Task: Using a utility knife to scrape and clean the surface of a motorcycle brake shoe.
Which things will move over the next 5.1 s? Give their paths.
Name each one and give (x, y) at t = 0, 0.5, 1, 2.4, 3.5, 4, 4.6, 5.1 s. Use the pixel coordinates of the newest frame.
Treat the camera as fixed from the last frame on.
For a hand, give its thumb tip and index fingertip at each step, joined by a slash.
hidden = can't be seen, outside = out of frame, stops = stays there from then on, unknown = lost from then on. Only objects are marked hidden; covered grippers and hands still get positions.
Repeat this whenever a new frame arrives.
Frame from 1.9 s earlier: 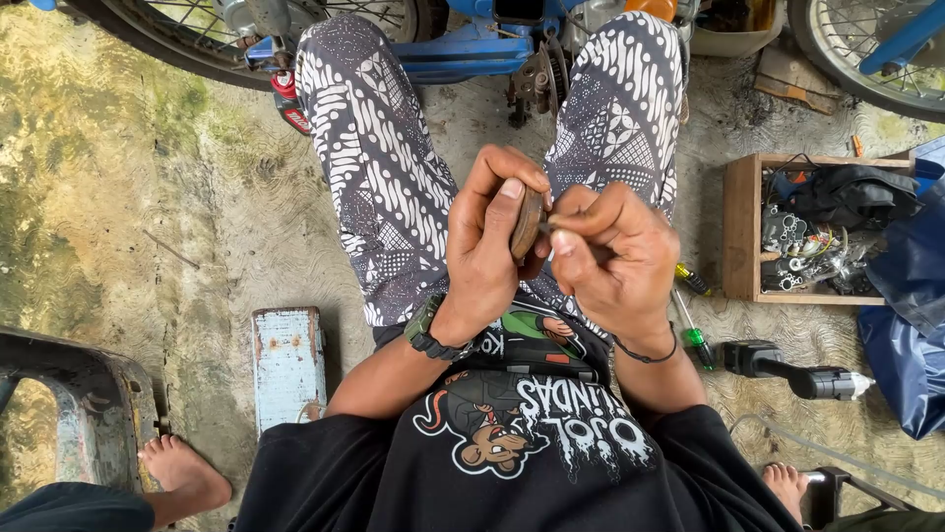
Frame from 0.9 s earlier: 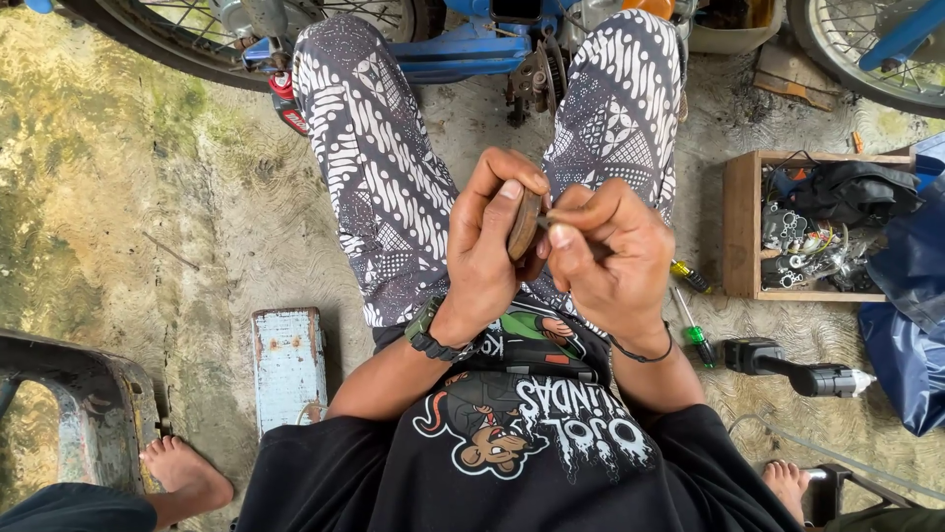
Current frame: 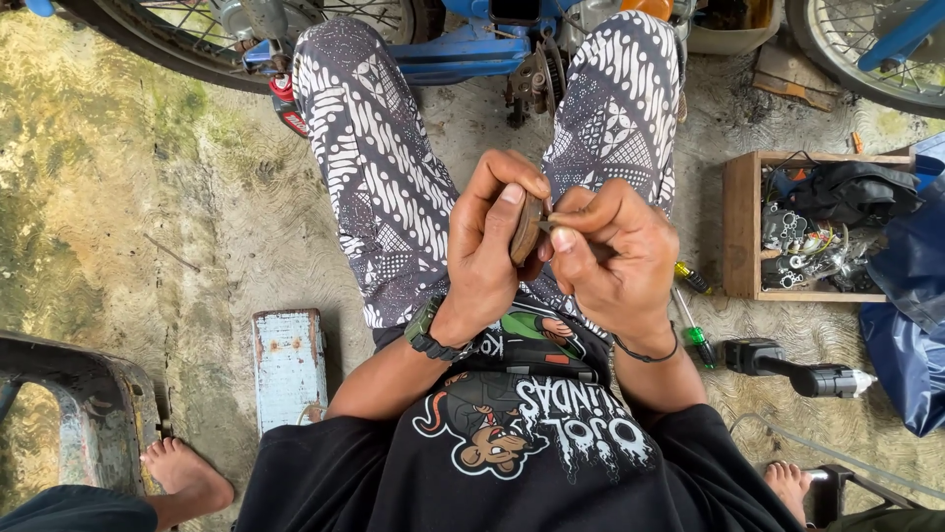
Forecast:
right hand: (555, 228)/(557, 235) (541, 235)/(550, 245) (544, 235)/(553, 243) (553, 245)/(570, 245) (556, 237)/(564, 247) (566, 227)/(568, 235) (559, 230)/(566, 240) (578, 211)/(561, 210)

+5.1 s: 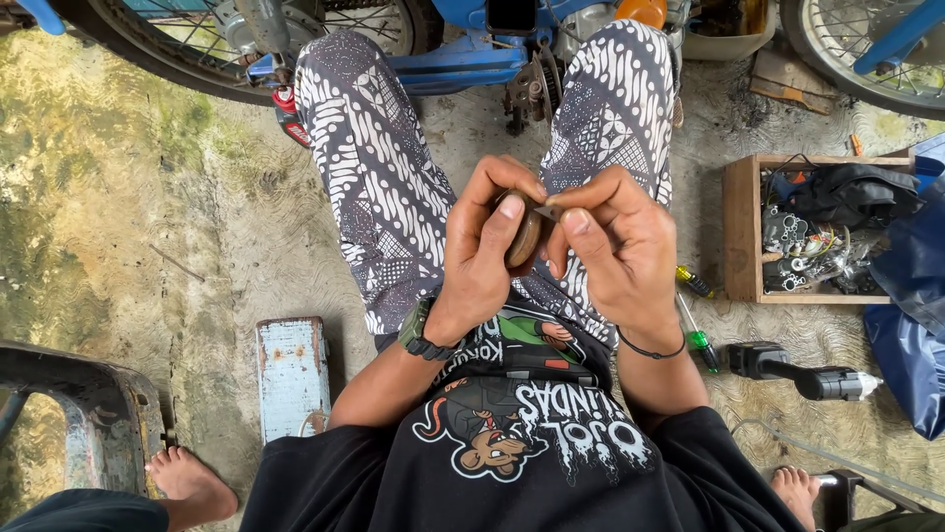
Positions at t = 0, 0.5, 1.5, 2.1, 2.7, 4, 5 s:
flat brown oval stone: (521, 233) (514, 230) (503, 236) (504, 229) (502, 230) (521, 214) (533, 226)
small metal knife blade: (549, 213) (549, 216) (552, 213) (555, 212) (553, 211) (564, 196) (562, 205)
left hand: (507, 194)/(535, 194) (530, 211)/(543, 198) (539, 216)/(546, 204) (537, 216)/(541, 194) (535, 211)/(541, 200) (511, 187)/(529, 175) (574, 254)/(558, 184)
right hand: (575, 210)/(557, 209) (580, 211)/(564, 194) (556, 216)/(568, 210) (570, 205)/(580, 211) (560, 209)/(569, 207) (582, 188)/(568, 195) (579, 203)/(568, 194)

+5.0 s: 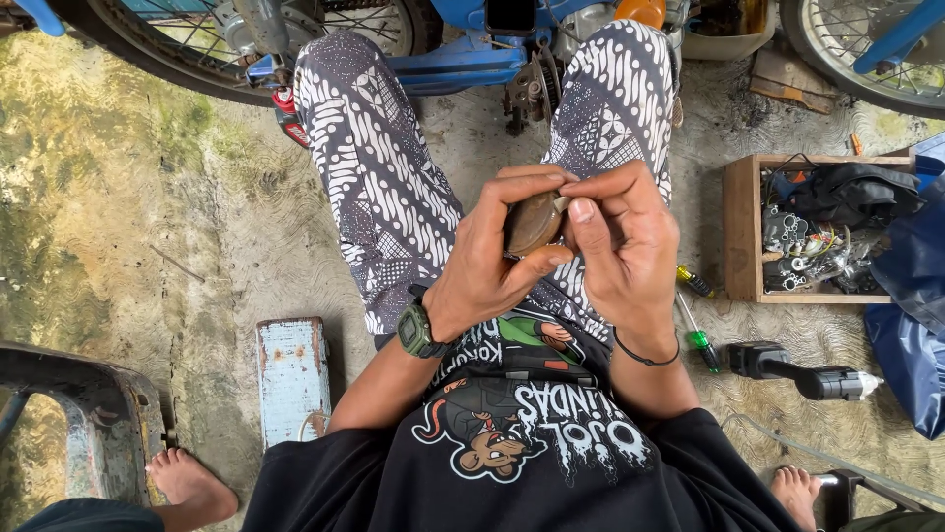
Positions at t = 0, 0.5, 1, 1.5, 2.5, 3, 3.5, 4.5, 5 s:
small metal knife blade: (563, 202) (567, 208) (562, 222) (557, 232) (560, 233) (556, 238) (559, 236) stops
left hand: (575, 252)/(559, 182) (571, 226)/(573, 184) (568, 236)/(562, 187) (563, 233)/(560, 186) stops
right hand: (580, 200)/(569, 191) (583, 211)/(576, 200) (582, 220)/(576, 214) (580, 230)/(576, 224) (580, 230)/(581, 230) (572, 234)/(571, 232) (575, 233)/(577, 234) (573, 231)/(574, 232) (573, 227)/(577, 225)

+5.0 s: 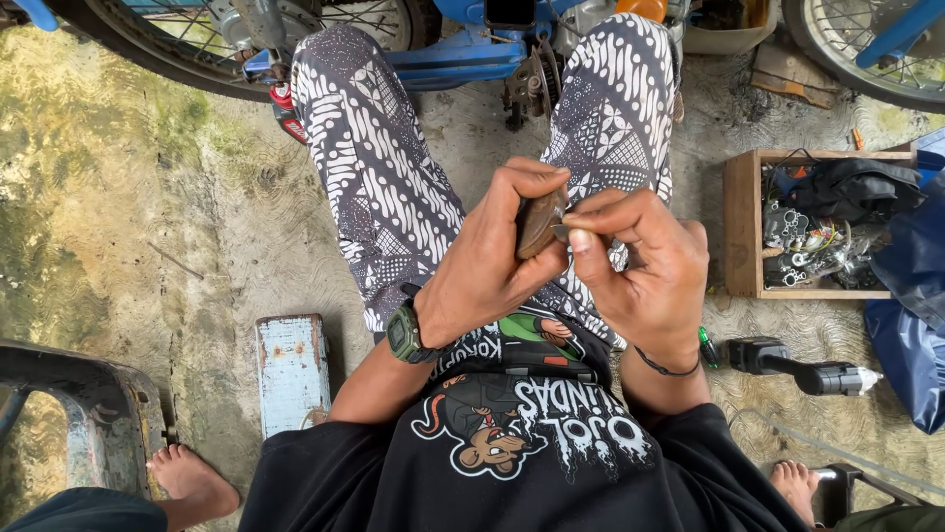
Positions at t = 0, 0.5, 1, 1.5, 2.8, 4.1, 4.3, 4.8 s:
flat brown oval stone: (540, 223) (541, 220) (537, 220) (535, 217) (540, 222) (537, 229) (539, 225) (520, 222)
small metal knife blade: (561, 231) (564, 219) (560, 214) (554, 222) (562, 216) (556, 224) (558, 215) (556, 208)
right hand: (575, 227)/(579, 225) (581, 216)/(582, 214) (578, 213)/(577, 209) (575, 219)/(574, 220) (587, 212)/(583, 211) (575, 221)/(576, 219) (581, 208)/(579, 205) (574, 201)/(567, 195)

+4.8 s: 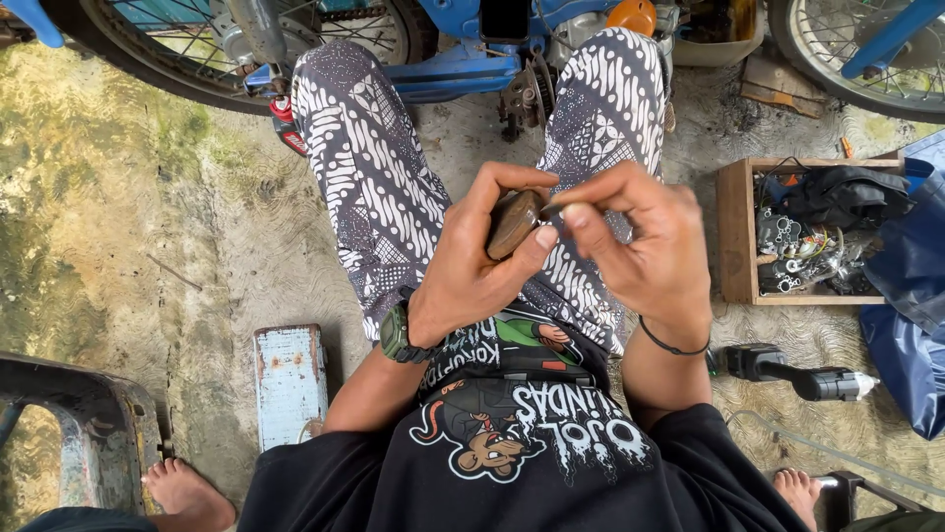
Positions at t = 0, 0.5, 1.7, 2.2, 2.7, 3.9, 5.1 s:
flat brown oval stone: (514, 225) (479, 210) (443, 191) (463, 205) (458, 204) (448, 204) (461, 207)
small metal knife blade: (549, 211) (542, 193) hidden (523, 182) (516, 179) (502, 178) (513, 185)
yellow utility knife: hidden hidden (615, 10) (598, 177) (591, 189) (590, 193) (584, 194)
left hand: (548, 231)/(549, 184) (528, 197)/(523, 192) (484, 168)/(482, 164) (511, 187)/(504, 179) (502, 185)/(494, 178) (492, 180)/(487, 178) (503, 186)/(501, 182)
right hand: (567, 204)/(560, 199) (547, 215)/(536, 139) (574, 3)/outside (569, 174)/(572, 156) (570, 190)/(565, 163) (571, 193)/(567, 163) (560, 199)/(558, 167)

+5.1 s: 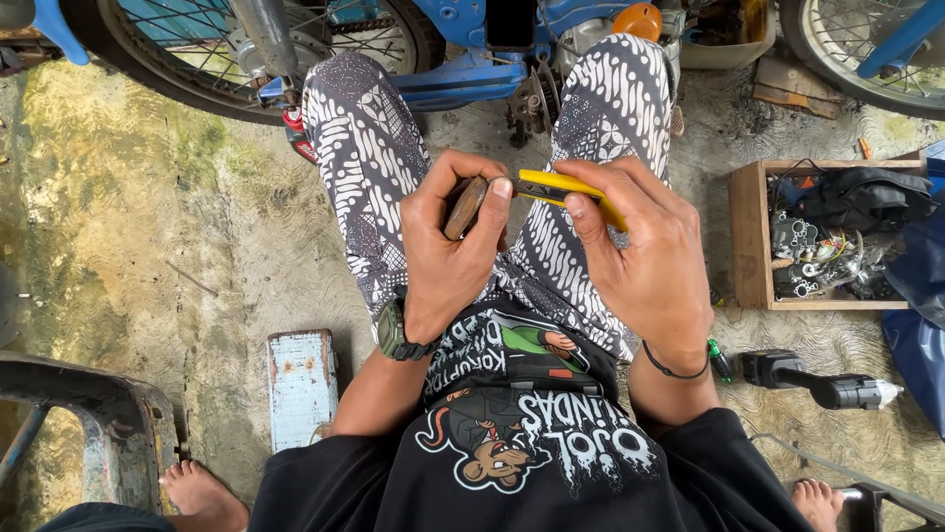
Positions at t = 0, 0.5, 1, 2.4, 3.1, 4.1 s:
right hand: (563, 199)/(560, 167) (569, 204)/(556, 168) (565, 210)/(557, 177) (555, 216)/(561, 188) (576, 217)/(556, 182) (553, 213)/(566, 201)

